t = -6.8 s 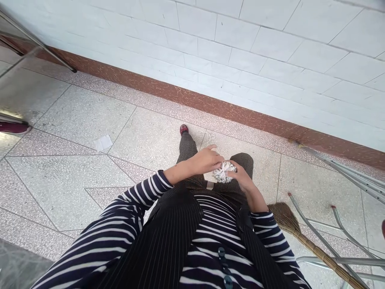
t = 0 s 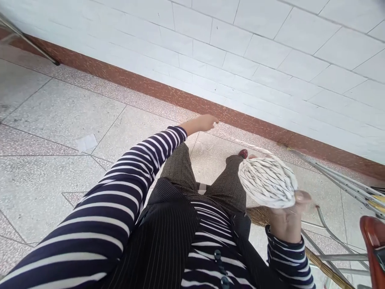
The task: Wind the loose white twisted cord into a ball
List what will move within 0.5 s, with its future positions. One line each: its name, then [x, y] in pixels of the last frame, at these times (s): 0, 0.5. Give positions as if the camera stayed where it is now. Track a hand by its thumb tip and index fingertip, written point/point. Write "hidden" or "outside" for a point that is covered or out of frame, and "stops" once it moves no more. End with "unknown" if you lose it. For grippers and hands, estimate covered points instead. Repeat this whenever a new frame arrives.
ball of white twisted cord: [268, 181] [241, 168]
left hand: [215, 127]/[219, 125] [236, 155]/[240, 153]

